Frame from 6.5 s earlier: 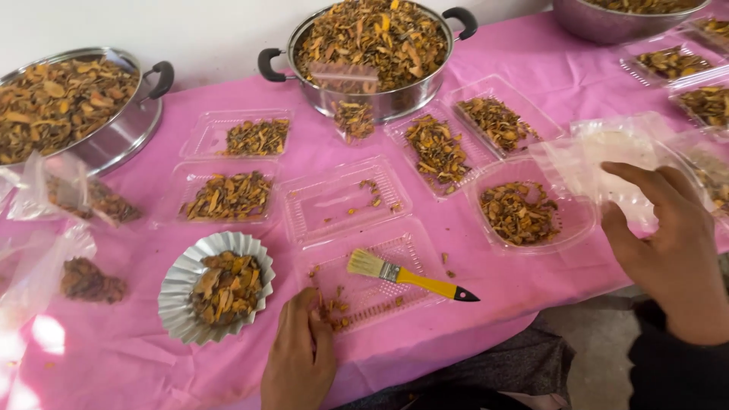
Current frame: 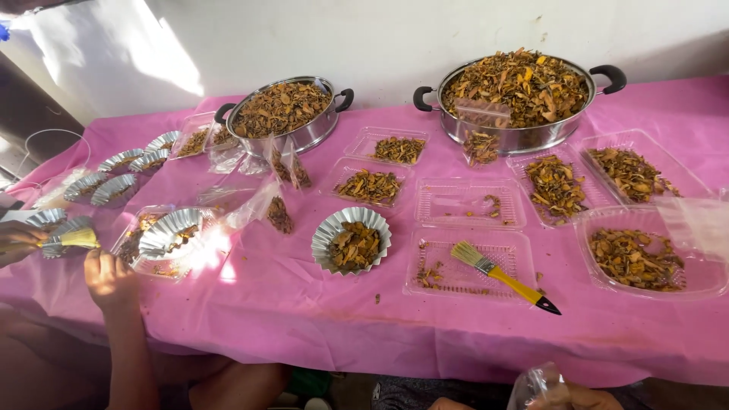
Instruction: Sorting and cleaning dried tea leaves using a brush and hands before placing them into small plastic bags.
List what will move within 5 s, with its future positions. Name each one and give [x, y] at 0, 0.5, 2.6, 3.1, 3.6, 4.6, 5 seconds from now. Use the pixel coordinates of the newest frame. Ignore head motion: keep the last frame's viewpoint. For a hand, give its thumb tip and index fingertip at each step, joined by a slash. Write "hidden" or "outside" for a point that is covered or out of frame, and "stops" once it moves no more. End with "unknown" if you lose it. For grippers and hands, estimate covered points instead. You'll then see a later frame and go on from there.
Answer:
small clear zip bag: [538, 389] [550, 394] [539, 394] [540, 404] [523, 404] outside [611, 340]
right hand: outside/[532, 399] outside/[551, 403] outside/[568, 387] [599, 407]/[581, 405] outside/[554, 397] outside/[558, 398] [668, 381]/[637, 355]

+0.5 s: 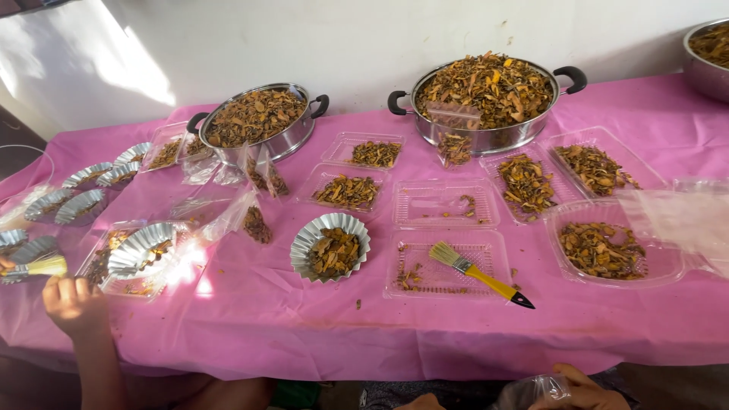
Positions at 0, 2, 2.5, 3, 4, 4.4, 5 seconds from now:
small clear zip bag: [533, 393] [523, 395] [525, 404] [506, 409] outside [586, 341] [592, 215]
right hand: outside/[536, 401] outside/[550, 385] [580, 404]/[563, 403] outside/[536, 399] outside/[541, 398] [640, 379]/[610, 354] [620, 265]/[604, 230]

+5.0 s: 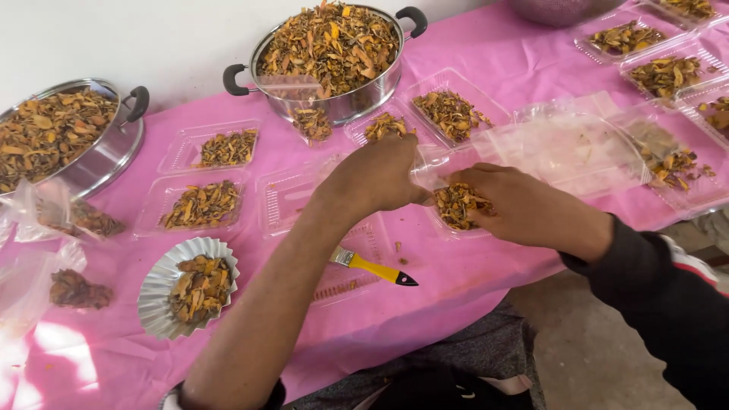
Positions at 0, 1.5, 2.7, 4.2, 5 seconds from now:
small clear zip bag: [435, 166] [441, 149] [456, 149] [431, 147] [440, 145]
left hand: [431, 204]/[411, 153] [448, 191]/[425, 151] [473, 194]/[448, 138] [449, 189]/[419, 125] [464, 174]/[431, 132]
right hand: [466, 211]/[449, 178] [481, 144]/[480, 142] [475, 139]/[476, 133] [452, 229]/[436, 206] [474, 165]/[467, 157]

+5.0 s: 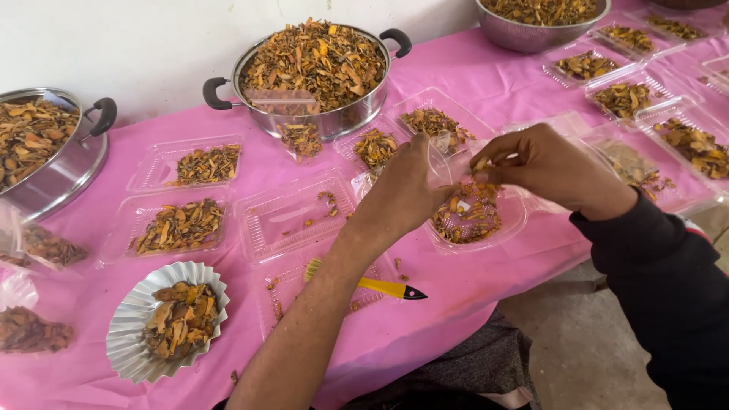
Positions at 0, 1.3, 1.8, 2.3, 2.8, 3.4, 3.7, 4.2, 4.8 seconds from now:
small clear zip bag: [444, 159] [450, 164] [439, 149] [430, 149] [427, 146] [428, 145] [433, 148] [419, 149] [420, 152]
left hand: [471, 188]/[432, 147] [472, 198]/[436, 156] [474, 177]/[434, 151] [457, 185]/[408, 134] [457, 182]/[411, 135] [458, 179]/[407, 136] [459, 187]/[421, 147] [451, 181]/[426, 153] [447, 184]/[412, 148]
right hand: [477, 179]/[468, 172] [478, 167]/[455, 149] [490, 187]/[473, 180] [440, 251]/[435, 224] [432, 241]/[421, 230] [446, 219]/[451, 204] [472, 142]/[460, 130] [480, 216]/[466, 200] [426, 240]/[448, 197]

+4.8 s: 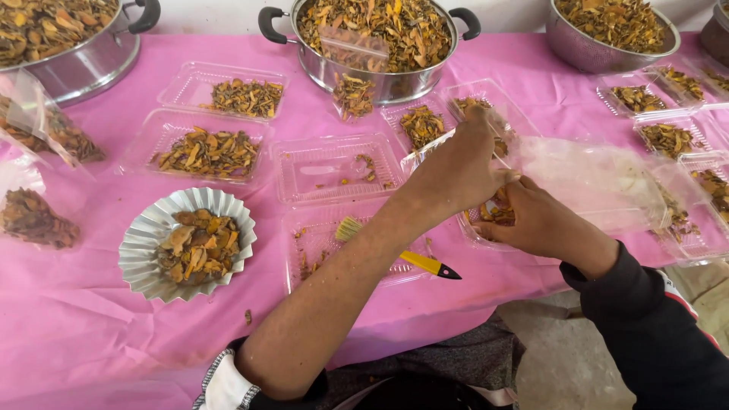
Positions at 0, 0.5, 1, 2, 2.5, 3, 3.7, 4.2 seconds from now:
left hand: [517, 176]/[488, 132] [513, 177]/[487, 128] [520, 180]/[491, 131] [524, 187]/[488, 121] [523, 181]/[486, 121] [531, 179]/[489, 130] [536, 183]/[501, 141] [526, 182]/[497, 143]
right hand: [466, 229]/[493, 192] [478, 228]/[498, 201] [473, 228]/[495, 195] [474, 230]/[473, 216] [474, 227]/[469, 222] [511, 193]/[509, 189] [560, 128]/[547, 119] [530, 237]/[485, 194]

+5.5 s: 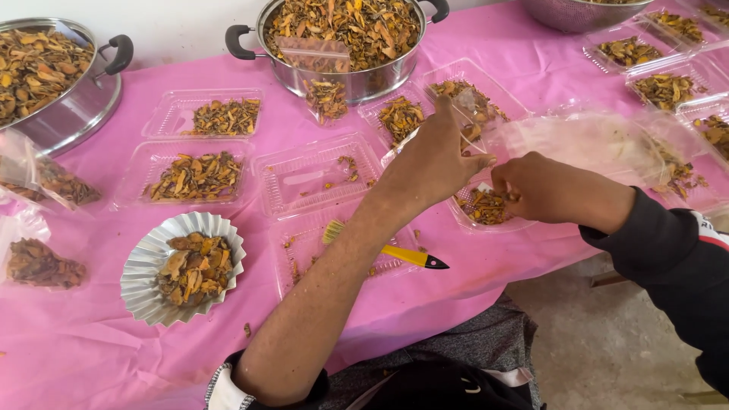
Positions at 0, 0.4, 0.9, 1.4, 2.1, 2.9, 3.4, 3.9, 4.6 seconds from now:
pinch of dried tea leaves: hidden hidden hidden hidden [472, 217] [478, 208] [488, 186] [541, 124] [498, 116]
left hand: [487, 162]/[449, 106] [498, 162]/[462, 120] [487, 163]/[451, 112] [493, 162]/[447, 104] [494, 161]/[445, 106] [495, 158]/[460, 117] [494, 153]/[456, 111] [490, 158]/[460, 116] [493, 163]/[467, 133]
right hand: [507, 204]/[503, 194] [501, 215]/[465, 167] [486, 223]/[458, 192] [469, 232]/[446, 196] [474, 232]/[449, 221] [465, 218]/[484, 226] [490, 192]/[477, 186] [541, 129]/[527, 125] [493, 128]/[480, 110]

